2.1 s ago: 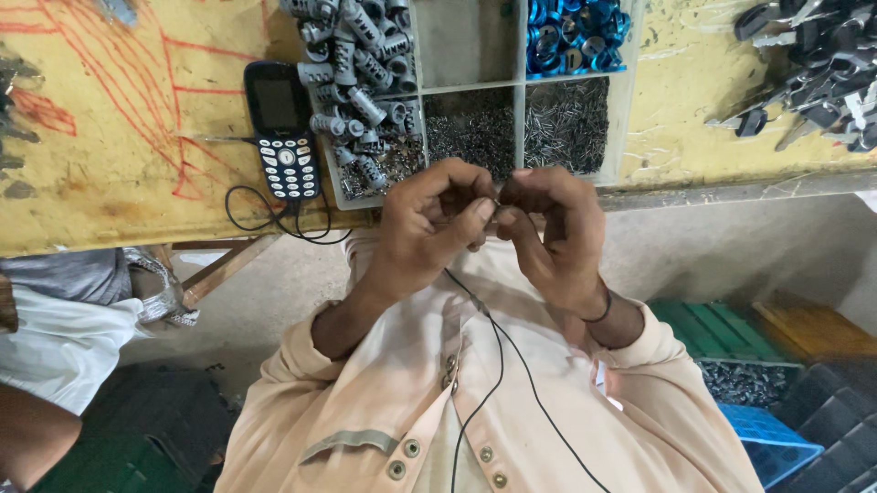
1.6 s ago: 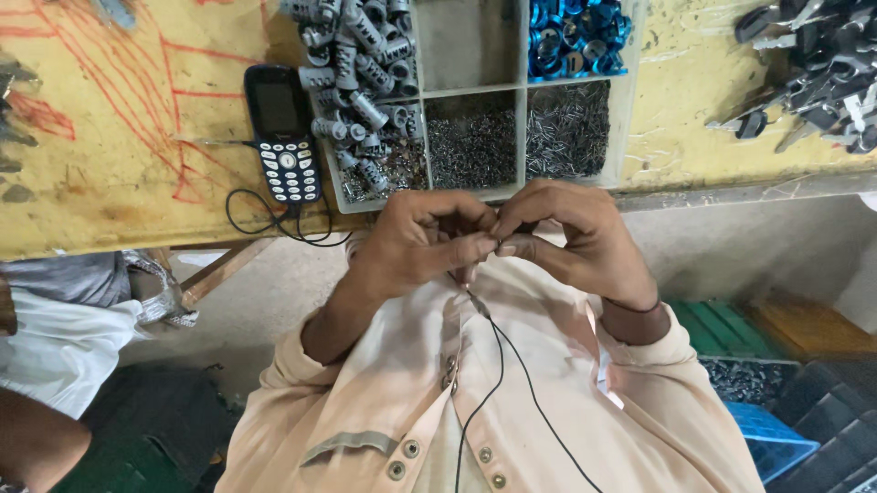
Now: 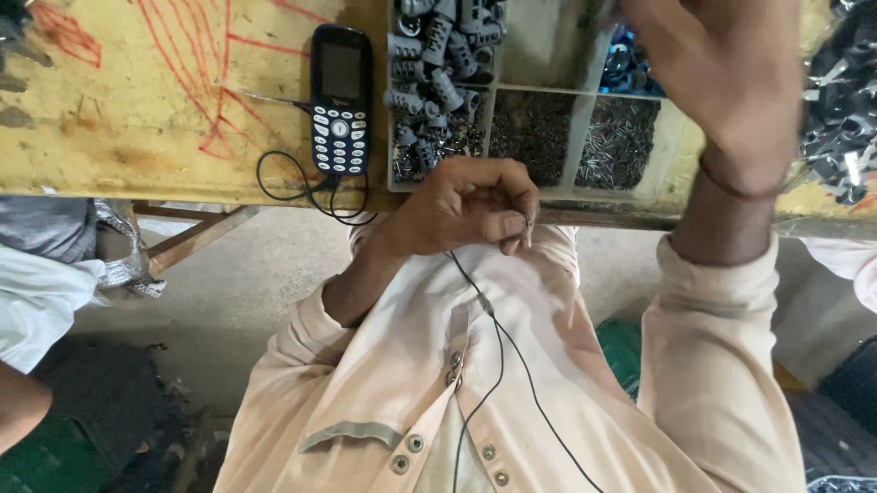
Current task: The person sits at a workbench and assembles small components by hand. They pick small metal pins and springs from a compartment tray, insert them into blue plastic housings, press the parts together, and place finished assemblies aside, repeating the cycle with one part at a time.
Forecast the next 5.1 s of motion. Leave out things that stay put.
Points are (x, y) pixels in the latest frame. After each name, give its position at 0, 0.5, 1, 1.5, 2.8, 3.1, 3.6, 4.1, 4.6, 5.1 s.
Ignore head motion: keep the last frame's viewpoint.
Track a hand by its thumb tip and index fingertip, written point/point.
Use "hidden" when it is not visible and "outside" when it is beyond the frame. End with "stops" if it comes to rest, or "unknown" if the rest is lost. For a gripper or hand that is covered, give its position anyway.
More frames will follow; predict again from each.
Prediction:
grey slotted lock cylinder: hidden (559, 207) (552, 218) (541, 211) (523, 199) (523, 205) (534, 201) (546, 196) hidden hidden
shiny blue lock cap: hidden hidden hidden hidden hidden hidden (614, 154) (566, 201) (541, 209) (551, 211)
tiny metal shutter with pin and spring: (529, 223) (545, 207) (539, 216) (528, 204) hidden hidden hidden hidden hidden hidden
left hand: (519, 226)/(522, 222) (533, 214)/(535, 209) (533, 222)/(525, 215) (528, 217)/(512, 217) (520, 208)/(523, 190) (521, 215)/(524, 196) (522, 215)/(532, 208) (517, 224)/(532, 210) (537, 233)/(547, 214) (549, 213)/(556, 189)
right hand: (662, 49)/(672, 40) (571, 213)/(559, 184) (552, 215)/(559, 193) (549, 204)/(548, 193) (628, 50)/(645, 36) (620, 58)/(641, 46) (611, 161)/(612, 123) (576, 212)/(572, 184) (553, 209)/(565, 188) (621, 190)/(615, 158)

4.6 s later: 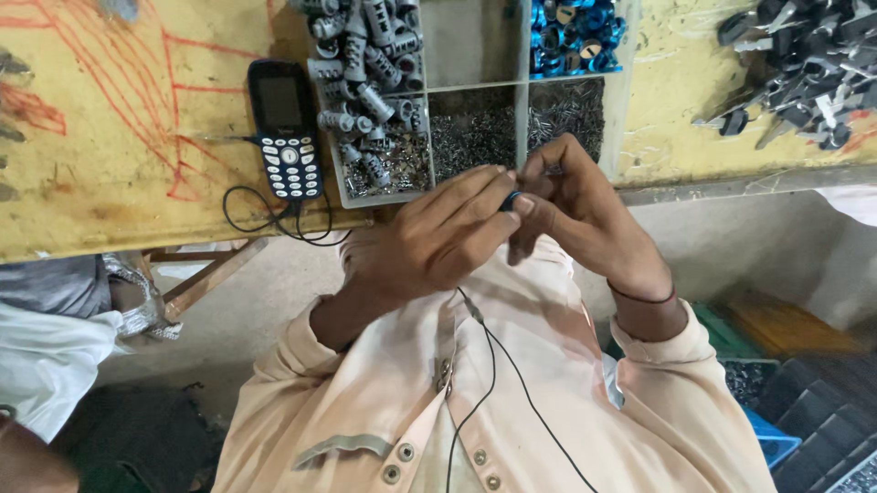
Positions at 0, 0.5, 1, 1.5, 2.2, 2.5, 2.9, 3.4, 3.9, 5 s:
grey slotted lock cylinder: hidden hidden hidden hidden hidden hidden hidden (510, 203) hidden (503, 231)
shiny blue lock cap: (511, 201) (517, 203) (486, 180) (486, 205) (501, 217) (506, 218) (510, 211) (515, 202) (505, 207) (528, 229)
black-headed keys on a ring: hidden hidden hidden hidden hidden (527, 220) (529, 212) (532, 203) (525, 216) (556, 223)
left hand: (510, 227)/(512, 206) (519, 205)/(516, 180) (480, 180)/(490, 161) (468, 208)/(481, 186) (482, 230)/(486, 205) (485, 228)/(489, 203) (493, 239)/(491, 217) (520, 226)/(515, 167) (516, 222)/(497, 148) (519, 255)/(523, 210)
right hand: (526, 200)/(535, 177) (591, 171)/(578, 139) (673, 107)/(685, 87) (539, 219)/(496, 173) (542, 231)/(497, 176) (533, 227)/(505, 171) (514, 246)/(489, 175) (543, 227)/(536, 141) (519, 237)/(535, 148) (561, 221)/(583, 136)

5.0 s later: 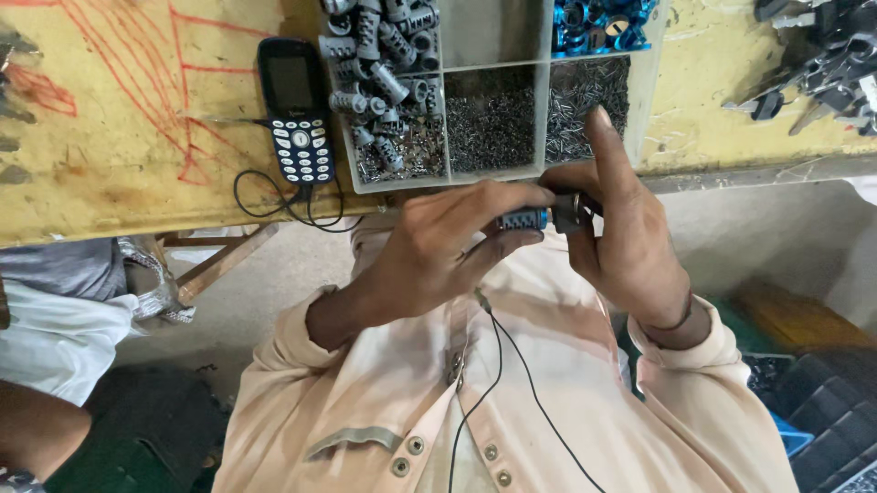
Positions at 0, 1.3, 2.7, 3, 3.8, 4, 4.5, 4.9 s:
grey slotted lock cylinder: (518, 219) (531, 194) (536, 226) (528, 204) hidden hidden hidden hidden
shiny blue lock cap: (543, 218) (549, 177) hidden (539, 199) (671, 38) stops
black-headed keys on a ring: (571, 211) (569, 145) (546, 168) (563, 154) (684, 72) stops
left hand: (534, 244)/(539, 198) (509, 222)/(495, 162) (513, 221)/(506, 178) (524, 222)/(504, 147) (505, 215)/(484, 139) (502, 225)/(512, 188) (423, 176)/(414, 154) (421, 160)/(417, 160)
right hand: (578, 210)/(605, 119) (529, 206)/(581, 173) (515, 225)/(566, 200) (519, 224)/(556, 186) (682, 159)/(691, 126) (547, 241)/(546, 210) (493, 149)/(507, 137) (494, 149)/(504, 133)

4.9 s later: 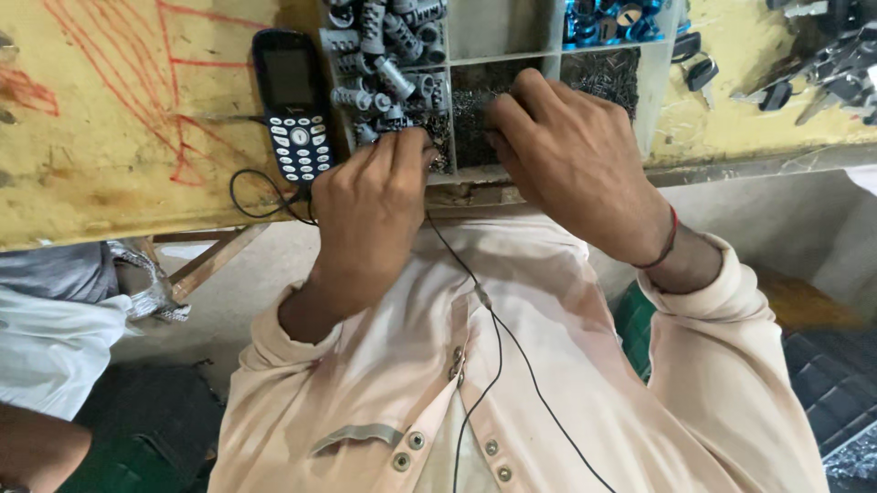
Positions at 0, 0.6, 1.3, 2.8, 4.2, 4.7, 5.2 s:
tiny metal shutter with pin and spring: hidden hidden (521, 155) (518, 182) (513, 216) (522, 240) (521, 219)
left hand: (422, 153)/(418, 154) (437, 169)/(439, 150) (500, 168)/(500, 138) (507, 185)/(505, 169) (503, 220)/(508, 206) (508, 243)/(509, 233) (510, 221)/(508, 218)
right hand: (496, 141)/(507, 124) (491, 140)/(502, 125) (542, 148)/(530, 158) (612, 126)/(618, 119) (524, 218)/(526, 183) (426, 5)/outside (556, 187)/(538, 163)

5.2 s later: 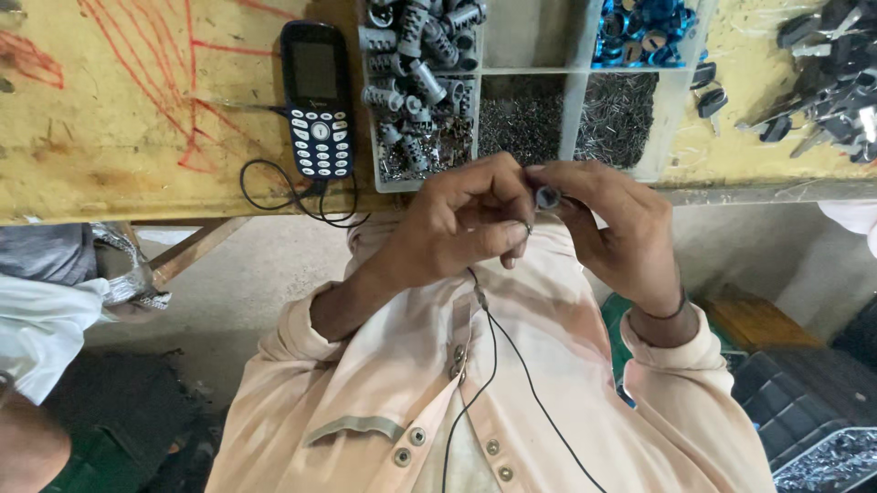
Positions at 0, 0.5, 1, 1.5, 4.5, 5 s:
grey slotted lock cylinder: (548, 197) (538, 198) (531, 196) (519, 211) (539, 206) (539, 212)
tiny metal shutter with pin and spring: (529, 229) (524, 209) (518, 207) hidden hidden hidden
left hand: (519, 230)/(515, 227) (514, 216)/(501, 210) (514, 219)/(500, 216) (512, 213)/(497, 206) (532, 222)/(534, 212) (531, 225)/(532, 216)
right hand: (560, 199)/(547, 175) (546, 197)/(534, 172) (550, 201)/(526, 185) (549, 223)/(530, 201) (680, 8)/outside (658, 40)/(678, 12)

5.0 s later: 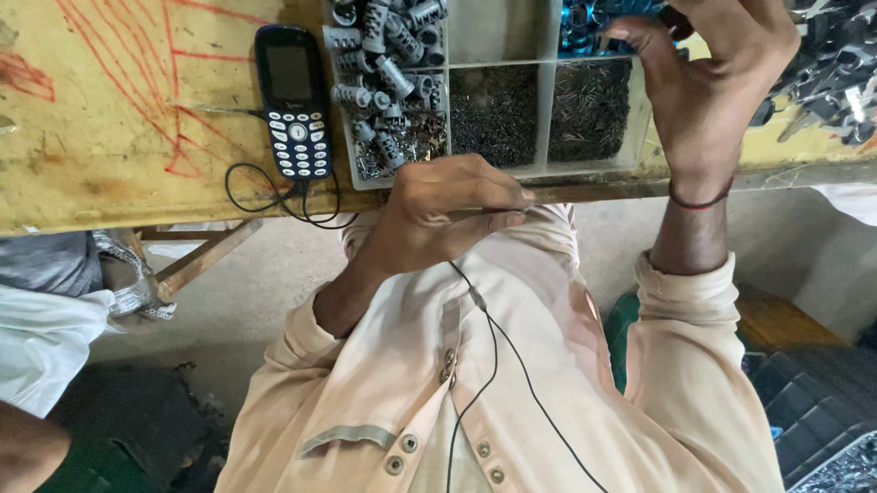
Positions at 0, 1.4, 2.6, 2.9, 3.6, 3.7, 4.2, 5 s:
black-headed keys on a ring: hidden (689, 82) (562, 252) hidden hidden hidden hidden hidden
grey slotted lock cylinder: (525, 207) (514, 214) (590, 284) hidden hidden hidden hidden hidden
shiny blue lock cap: hidden (530, 218) (587, 265) hidden hidden hidden hidden hidden
left hand: (518, 220)/(517, 211) (530, 226)/(531, 195) (489, 251)/(487, 234) (286, 133)/(309, 98) (291, 151)/(315, 121) (290, 152)/(314, 122) (339, 183)/(347, 155) (412, 171)/(416, 153)
right hand: (635, 32)/(651, 2) (696, 104)/(728, 85) (564, 289)/(563, 213) (673, 49)/outside (661, 77)/(678, 15) (657, 85)/(667, 33) (511, 145)/(519, 130) (502, 148)/(514, 132)

